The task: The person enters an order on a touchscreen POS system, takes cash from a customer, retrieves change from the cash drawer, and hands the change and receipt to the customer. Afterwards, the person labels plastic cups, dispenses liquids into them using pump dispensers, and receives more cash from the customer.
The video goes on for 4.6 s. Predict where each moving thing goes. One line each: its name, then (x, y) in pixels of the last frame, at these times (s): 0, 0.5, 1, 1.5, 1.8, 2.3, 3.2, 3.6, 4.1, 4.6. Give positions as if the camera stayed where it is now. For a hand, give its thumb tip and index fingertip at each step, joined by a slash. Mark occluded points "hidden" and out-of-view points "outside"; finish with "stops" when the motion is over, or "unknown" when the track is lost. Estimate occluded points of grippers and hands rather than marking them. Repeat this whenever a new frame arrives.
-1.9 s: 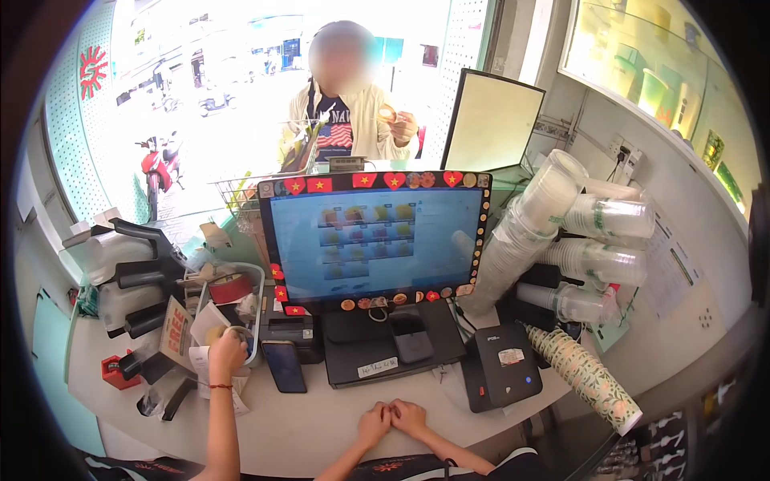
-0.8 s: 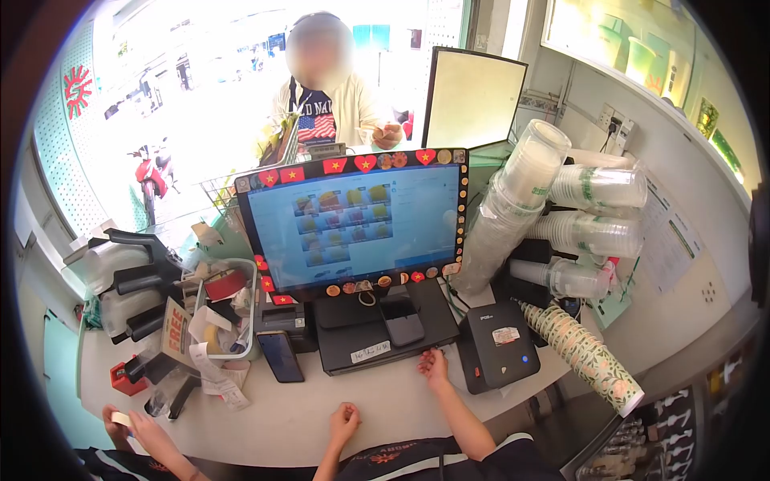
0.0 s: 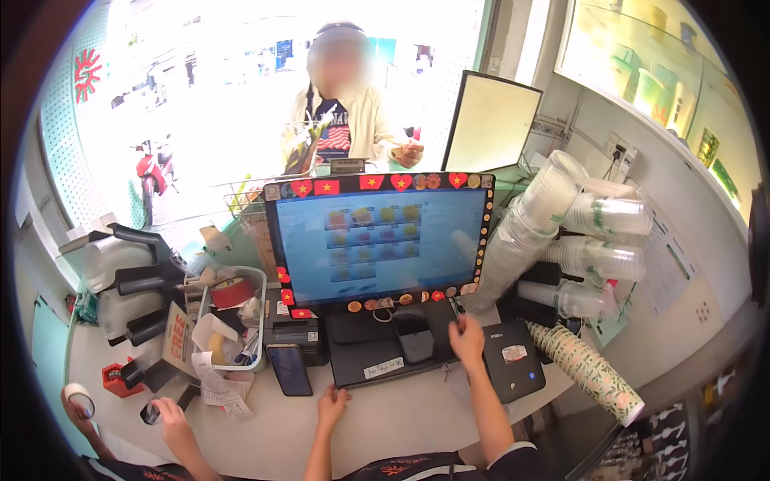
black cash drawer: (399, 374) (399, 374) (399, 374) (399, 374) (399, 374) (399, 374) (399, 374) (399, 374) (407, 406) (409, 416)
left hand: (347, 392)/(337, 383) (344, 378)/(334, 375) (339, 376)/(330, 373) (340, 378)/(330, 376) (340, 376)/(329, 375) (338, 377)/(327, 375) (336, 374)/(331, 374) (335, 375)/(329, 374) (295, 433)/(295, 424) outside
right hand: (453, 324)/(463, 316) (474, 275)/(470, 274) (478, 276)/(471, 275) (485, 265)/(474, 260) (463, 255)/(485, 242) (376, 369)/(369, 356) (420, 374)/(415, 376) (441, 366)/(439, 372) (458, 432)/(463, 443) (402, 437)/(396, 429)

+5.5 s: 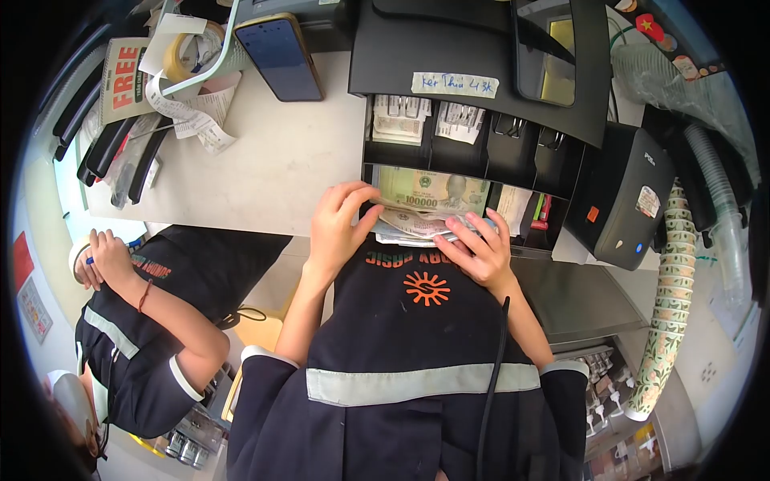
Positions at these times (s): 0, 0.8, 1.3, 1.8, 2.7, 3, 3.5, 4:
left hand: (377, 208)/(374, 193) (383, 237)/(375, 209) (382, 251)/(377, 223) (380, 250)/(373, 222) (382, 248)/(381, 223) (386, 240)/(389, 222) (383, 233)/(389, 216) (386, 224)/(389, 197)
right hand: (455, 241)/(439, 238) (442, 192)/(440, 177) (400, 176)/(395, 156) (402, 154)/(392, 151) (401, 153)/(395, 143) (393, 160)/(393, 138) (387, 181)/(393, 166) (385, 188)/(388, 173)

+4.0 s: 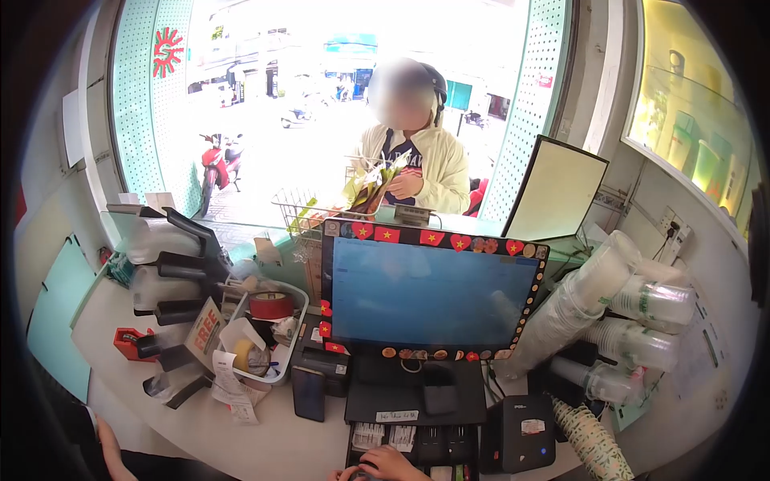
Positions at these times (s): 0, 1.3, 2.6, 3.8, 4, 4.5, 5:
left hand: outside/(363, 473) (369, 471)/(366, 457) outside/(366, 477) outside outside outside outside
right hand: (361, 467)/(363, 461) (362, 450)/(367, 441) (376, 451)/(374, 447) outside outside outside outside

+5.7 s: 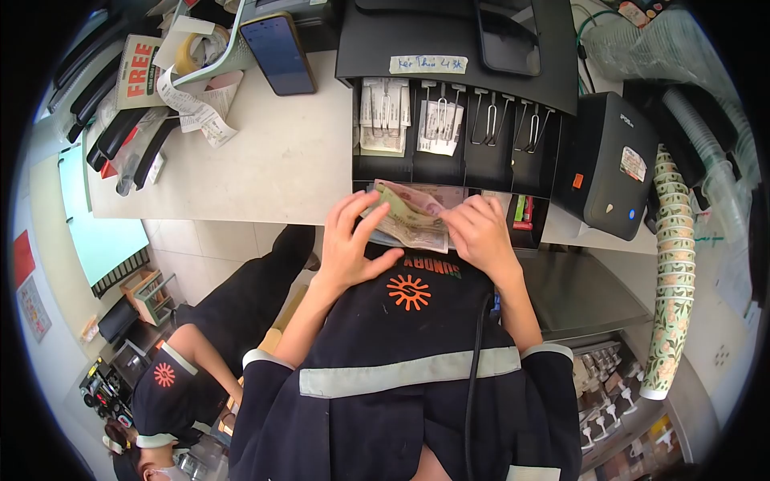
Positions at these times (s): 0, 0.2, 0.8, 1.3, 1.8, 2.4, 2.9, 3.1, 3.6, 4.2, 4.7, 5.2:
green banknote: (407, 214) (405, 209) (482, 251) (486, 270) (501, 277) (481, 221) (478, 214) (482, 213) (494, 210) hidden hidden hidden
bunch of blue and brown banknotes: hidden hidden hidden (431, 232) (426, 223) (419, 210) (417, 208) (419, 208) (424, 206) hidden hidden hidden
left hand: (397, 244)/(387, 206) (405, 256)/(401, 219) (416, 231)/(410, 215) (407, 240)/(401, 236) (399, 228)/(394, 227) (419, 251)/(415, 236) (418, 244)/(413, 228) (419, 243)/(414, 227) (418, 229)/(405, 224) (488, 221)/(491, 216) unknown
right hand: (452, 222)/(446, 214) (449, 232)/(439, 222) (518, 244)/(515, 246) (491, 245)/(485, 241) (502, 264)/(518, 238) (465, 244)/(461, 231) (455, 236)/(454, 229) (450, 231)/(450, 227) (506, 186)/(498, 174) (520, 254)/(527, 244) unknown

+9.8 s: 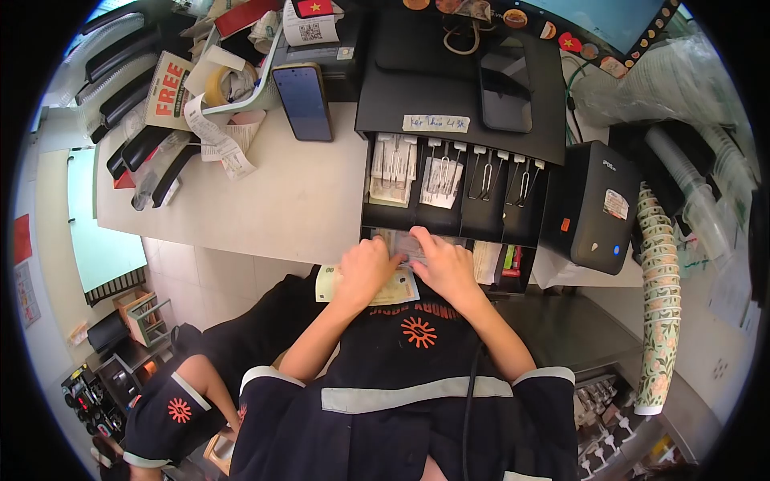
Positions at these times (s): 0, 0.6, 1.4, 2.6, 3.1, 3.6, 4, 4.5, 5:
green banknote: (366, 285) (378, 286) (377, 241) (368, 220) (140, 175) (147, 174) (171, 163) (166, 215) (107, 32)
bunch of blue and brown banknotes: (371, 285) (383, 286) (376, 238) (383, 225) (151, 193) (167, 189) (202, 206) (178, 235) (117, 18)
pale pink banknote: (407, 245) (427, 247) (415, 317) (383, 262) (179, 234) (199, 246) (244, 243) (210, 319) (126, 9)
printed paper receipt: (310, 24) (310, 24) (310, 24) (152, 32) (139, 150) (151, 140) (168, 126) (175, 122) (122, 31)
left hand: (400, 257)/(378, 252) (401, 250)/(392, 243) (314, 185)/(347, 194) (136, 78)/(117, 34) (130, 216)/(135, 196) (130, 203)/(150, 186) (146, 186)/(154, 174) (194, 234)/(109, 180) (184, 109)/(126, 85)
right hand: (415, 260)/(415, 232) (433, 266)/(434, 260) (419, 288)/(424, 272) (394, 240)/(408, 210) (176, 200)/(169, 151) (201, 202)/(199, 157) (251, 205)/(247, 166) (218, 297)/(207, 276) unknown

